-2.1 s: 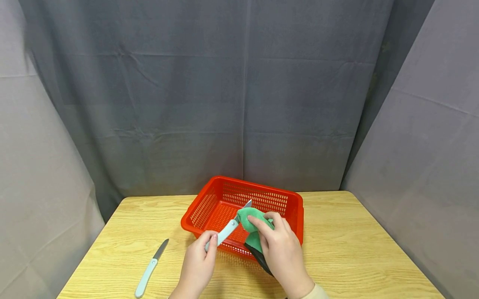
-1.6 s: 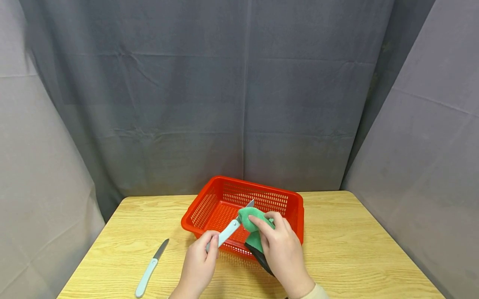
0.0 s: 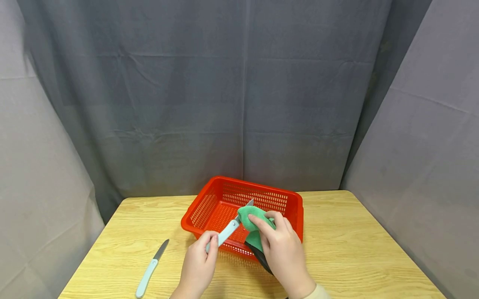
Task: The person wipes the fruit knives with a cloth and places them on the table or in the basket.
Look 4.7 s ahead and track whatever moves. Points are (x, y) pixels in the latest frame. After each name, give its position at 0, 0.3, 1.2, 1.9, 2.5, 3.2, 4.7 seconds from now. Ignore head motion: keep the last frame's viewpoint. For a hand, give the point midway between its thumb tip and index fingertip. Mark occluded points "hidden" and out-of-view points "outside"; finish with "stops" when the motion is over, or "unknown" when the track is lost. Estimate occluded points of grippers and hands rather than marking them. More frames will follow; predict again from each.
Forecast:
green and dark grey cloth: (254, 230) (252, 232) (253, 231) (257, 228) (264, 223) (254, 228) (262, 226)
right hand: (262, 222) (259, 224) (260, 223) (265, 219) (272, 214) (262, 221) (271, 215)

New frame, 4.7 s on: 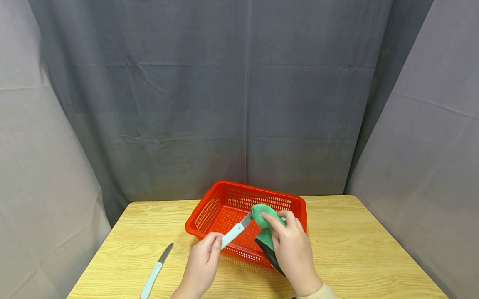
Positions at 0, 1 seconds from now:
fruit knife with pale blue handle: (237, 230) (230, 222)

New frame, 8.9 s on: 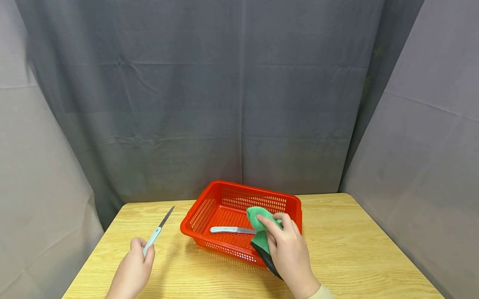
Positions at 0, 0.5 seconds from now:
fruit knife with pale blue handle: (156, 233) (172, 227)
left hand: (160, 244) (174, 236)

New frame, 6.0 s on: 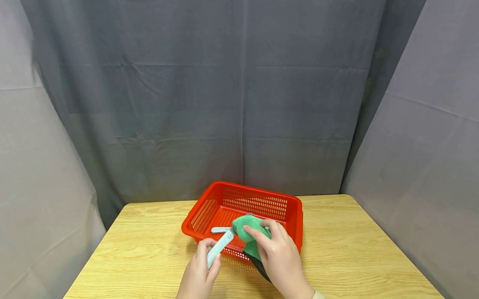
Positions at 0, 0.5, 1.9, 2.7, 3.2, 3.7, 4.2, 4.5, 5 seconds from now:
green and dark grey cloth: (251, 238) (259, 232) (251, 238) (260, 232) (262, 229) (251, 237) (250, 240) (254, 236) (263, 231)
right hand: (257, 232) (266, 225) (257, 232) (268, 224) (271, 221) (258, 231) (255, 233) (261, 229) (271, 222)

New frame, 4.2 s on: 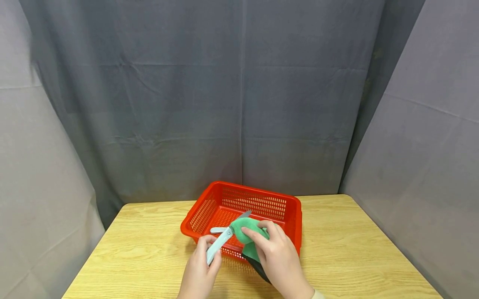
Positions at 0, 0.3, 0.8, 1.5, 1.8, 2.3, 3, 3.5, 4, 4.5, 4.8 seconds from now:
green and dark grey cloth: (249, 240) (253, 236) (263, 231) (252, 237) (249, 239) (252, 238) (261, 232) stops
right hand: (255, 233) (261, 229) (270, 222) (258, 230) (255, 233) (258, 231) (268, 224) stops

